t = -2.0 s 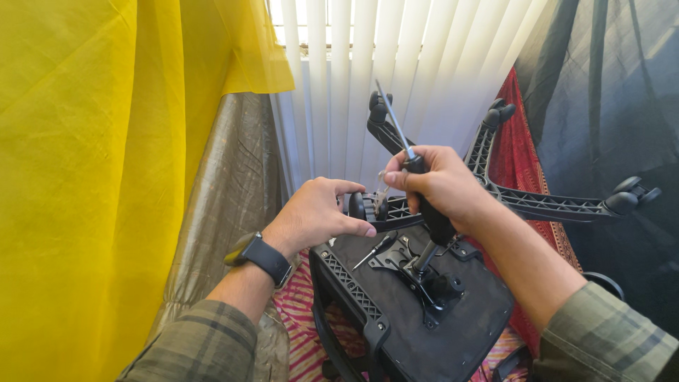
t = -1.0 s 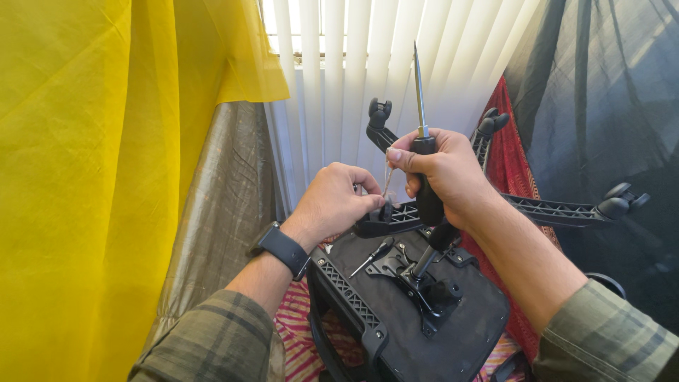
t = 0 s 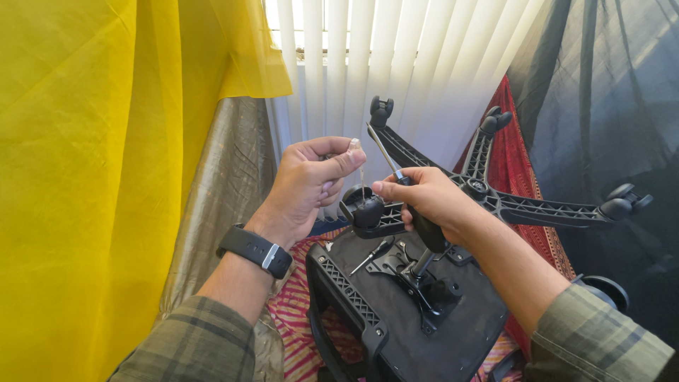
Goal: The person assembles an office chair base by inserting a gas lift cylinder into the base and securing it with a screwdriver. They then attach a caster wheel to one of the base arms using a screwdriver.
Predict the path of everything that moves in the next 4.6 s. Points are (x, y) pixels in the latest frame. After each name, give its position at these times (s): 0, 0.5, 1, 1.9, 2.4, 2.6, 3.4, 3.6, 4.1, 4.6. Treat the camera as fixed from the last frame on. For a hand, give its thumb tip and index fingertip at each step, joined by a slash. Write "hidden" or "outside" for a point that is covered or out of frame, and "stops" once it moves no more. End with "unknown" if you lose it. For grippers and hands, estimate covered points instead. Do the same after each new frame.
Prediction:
large black-handled screwdriver: (408, 189) (417, 174) (414, 152) (431, 157) (434, 160) (444, 162) (414, 202) (410, 203) (405, 191) (413, 190)
black twin caster wheel: (363, 207) (371, 210) (370, 209) (385, 232) (388, 238) (389, 235) (386, 223) (383, 222) (377, 213) (375, 214)
tangled whitish string: (361, 170) (383, 192) (381, 183) (412, 202) (415, 196) (415, 194) (376, 168) (374, 169) (379, 158) (383, 186)
black five-arm chair base: (474, 191) (474, 191) (474, 191) (470, 209) (471, 210) (474, 210) (474, 194) stops
left hand: (358, 152)/(361, 154) (330, 221)/(325, 216) (368, 212)/(363, 189) (400, 245)/(381, 216) (407, 216)/(399, 218) (399, 208)/(393, 213) (384, 186)/(374, 200) (383, 175)/(375, 193) (387, 162)/(381, 172) (378, 224)/(364, 205)
right hand: (379, 188)/(382, 194) (389, 172)/(390, 179) (385, 148)/(387, 153) (399, 166)/(402, 172) (404, 163)/(405, 169) (407, 156)/(409, 164) (378, 226)/(389, 207) (375, 225)/(387, 208) (376, 193)/(379, 197) (384, 188)/(386, 194)

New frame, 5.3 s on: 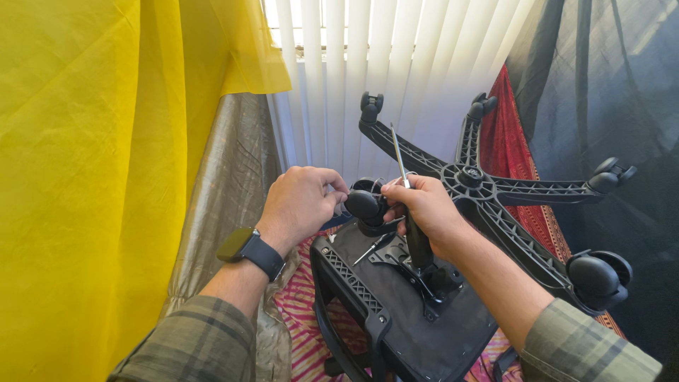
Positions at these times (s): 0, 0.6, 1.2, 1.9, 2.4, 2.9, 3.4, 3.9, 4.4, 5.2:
large black-handled screwdriver: (408, 196) (408, 200) (406, 177) (417, 181) (411, 193) (414, 194) (440, 195) (404, 171) (419, 184) (406, 175)
tangled whitish string: (370, 184) (356, 166) (372, 168) (382, 166) (383, 175) (388, 172) (393, 183) (377, 179) (379, 183) (382, 200)
left hand: (341, 196)/(344, 193) (346, 142)/(347, 142) (333, 175)/(312, 157) (390, 223)/(357, 200) (376, 219)/(354, 192) (371, 222)/(359, 190) (367, 222)/(362, 190) (368, 218)/(363, 186) (365, 216)/(360, 186) (368, 220)/(365, 188)
right hand: (386, 189)/(386, 193) (375, 205)/(385, 193) (377, 177)/(383, 184) (386, 177)/(392, 183) (386, 196)/(393, 200) (387, 192)/(394, 196) (413, 159)/(415, 192) (366, 179)/(375, 183) (387, 188)/(391, 208) (372, 180)/(376, 183)

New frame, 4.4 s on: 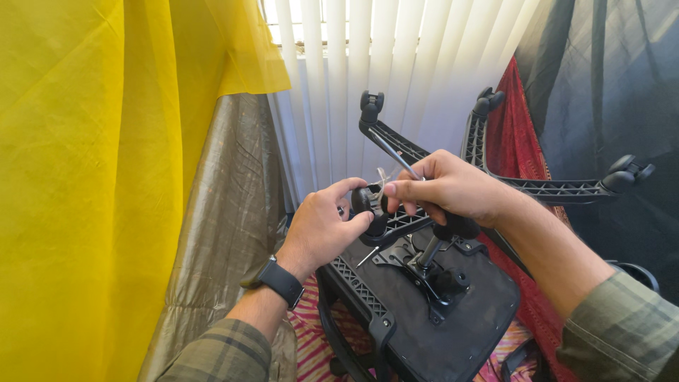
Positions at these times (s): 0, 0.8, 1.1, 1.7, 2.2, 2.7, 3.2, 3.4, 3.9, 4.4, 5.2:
large black-handled screwdriver: (424, 185) (411, 174) (410, 189) (406, 188) (449, 197) (455, 211) (468, 212) (463, 201) (443, 188) (447, 189) (427, 207)
black twin caster wheel: (369, 205) (374, 207) (371, 209) (371, 211) (370, 209) (381, 226) (377, 214) stops
tangled whitish string: (383, 183) (386, 200) (387, 201) (388, 203) (389, 205) (399, 207) (400, 186) (393, 177) (394, 179) (401, 187) (394, 169)
black five-arm chair base: (469, 189) (477, 184) (479, 184) (477, 187) (472, 198) (479, 199) (479, 199) (479, 199) (479, 199) (479, 199) (489, 198)
left hand: (368, 216)/(364, 184) (372, 220)/(369, 187) (374, 223)/(372, 188) (375, 225)/(373, 192) (371, 220)/(364, 189) (390, 197)/(395, 177) (375, 168)/(368, 173) (375, 165)/(371, 171) (383, 178)/(373, 175) (398, 207)/(390, 202) (385, 182)/(391, 188)
right hand: (391, 188)/(396, 208) (376, 179)/(381, 181) (383, 199)/(378, 193) (386, 205)/(385, 199) (408, 204)/(419, 205) (413, 205)/(416, 210) (428, 211)/(434, 212) (416, 196)/(423, 199) (400, 174)/(409, 181) (405, 171)/(410, 181) (382, 199)/(390, 206)

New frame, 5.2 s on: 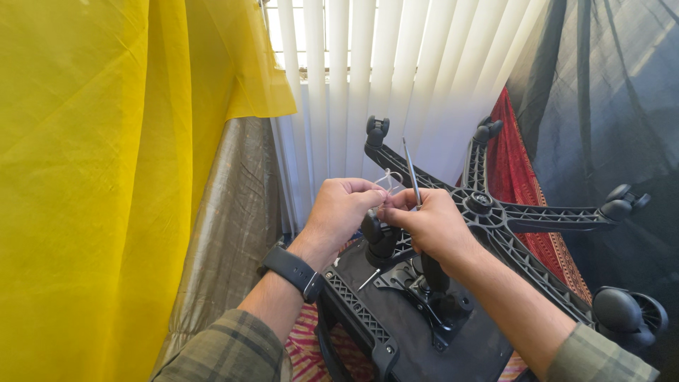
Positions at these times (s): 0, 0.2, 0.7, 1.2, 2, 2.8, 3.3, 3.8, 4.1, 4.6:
large black-handled screwdriver: (421, 216) (437, 224) (445, 211) (475, 155) (422, 217) (406, 210) (401, 206) (398, 198) (399, 200) (405, 202)
black twin caster wheel: (376, 227) (380, 226) (381, 240) (381, 240) (372, 239) (369, 230) (366, 223) (367, 215) (368, 216) (377, 219)
tangled whitish string: (388, 181) (366, 191) (372, 223) (421, 168) (382, 219) (338, 245) (335, 244) hidden hidden hidden
black five-arm chair base: (477, 206) (481, 205) (473, 211) (473, 211) (467, 198) (476, 195) (479, 193) (487, 192) (495, 191) (500, 192)
left hand: (381, 194)/(387, 200) (365, 189)/(372, 194) (377, 195)/(370, 199) (383, 199)/(368, 195) (380, 206)/(378, 213) (374, 200)/(368, 213) (367, 190)/(360, 205) (364, 182)/(359, 198) stops
right hand: (378, 210)/(386, 217) (394, 215)/(401, 221) (411, 191)/(411, 202) (443, 125)/(440, 133) (379, 230)/(383, 221) (370, 213)/(375, 217) (366, 205)/(369, 207) (368, 200)/(369, 198) (369, 201)/(372, 201) (372, 202)/(377, 200)

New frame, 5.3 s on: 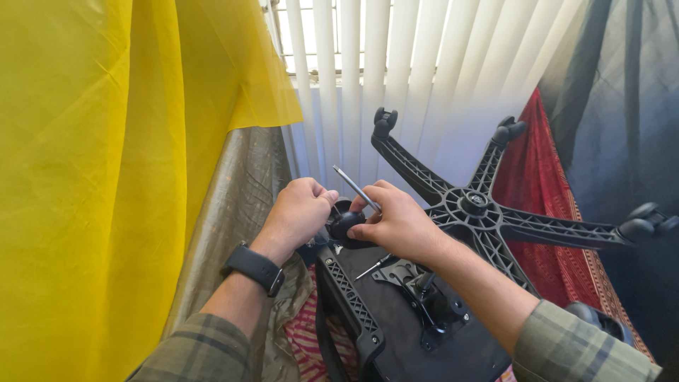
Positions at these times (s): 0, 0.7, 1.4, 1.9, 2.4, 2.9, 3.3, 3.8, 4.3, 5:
large black-handled screwdriver: (383, 214) (381, 204) (392, 209) (392, 207) (396, 205) (396, 201) (399, 203) (399, 205) (385, 213) (389, 204)
tangled whitish string: (335, 209) (337, 214) (336, 206) (345, 219) (356, 216) (356, 214) (353, 213) (349, 207) (343, 203) (373, 201)
black five-arm chair base: (473, 206) (467, 203) (447, 196) (452, 197) (448, 198) (439, 199) (441, 199) (441, 199) (440, 203) (446, 201)
left hand: (334, 193)/(324, 207) (346, 195)/(343, 205) (328, 216)/(330, 218) (341, 238)/(337, 240) (346, 240)/(341, 245) (344, 233)/(339, 236) (343, 236)/(337, 239) (341, 208)/(346, 218) (336, 192)/(341, 208) (349, 229)/(342, 200)
right hand: (350, 236)/(358, 214) (349, 213)/(355, 217) (352, 209)/(361, 213) (356, 213)/(364, 219) (366, 204)/(372, 205) (363, 202)/(370, 215) (368, 201)/(372, 208) (362, 206)/(366, 204) (344, 217)/(351, 218) (358, 201)/(363, 209)

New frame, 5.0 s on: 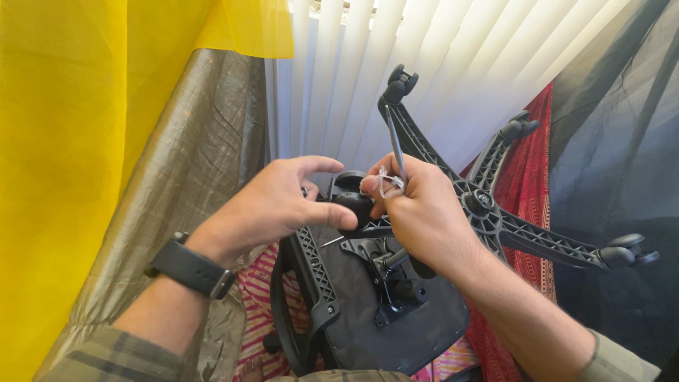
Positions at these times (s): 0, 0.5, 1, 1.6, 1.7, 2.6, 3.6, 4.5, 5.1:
large black-handled screwdriver: (406, 191) (411, 188) (429, 172) (461, 160) (464, 158) (429, 188) (410, 187) (415, 185) (559, 14)
tangled whitish string: (386, 184) (391, 175) (398, 158) (400, 159) (401, 158) (363, 180) (384, 236) (371, 184) (490, 15)
black five-arm chair base: (478, 203) (480, 200) (468, 207) (469, 208) (469, 208) (463, 208) (461, 208) (472, 201) (466, 209)
left hand: (354, 215)/(346, 174) (382, 221)/(347, 186) (376, 214)/(345, 191) (378, 210)/(350, 184) (380, 210)/(350, 185) (341, 172)/(350, 167) (381, 230)/(355, 189) (392, 227)/(364, 195) (366, 231)/(343, 205)
right hand: (368, 180)/(371, 191) (384, 166)/(377, 178) (398, 152)/(396, 157) (425, 135)/(427, 146) (427, 136)/(429, 146) (378, 177)/(380, 194) (405, 189)/(383, 175) (373, 177)/(401, 191) outside/(547, 1)

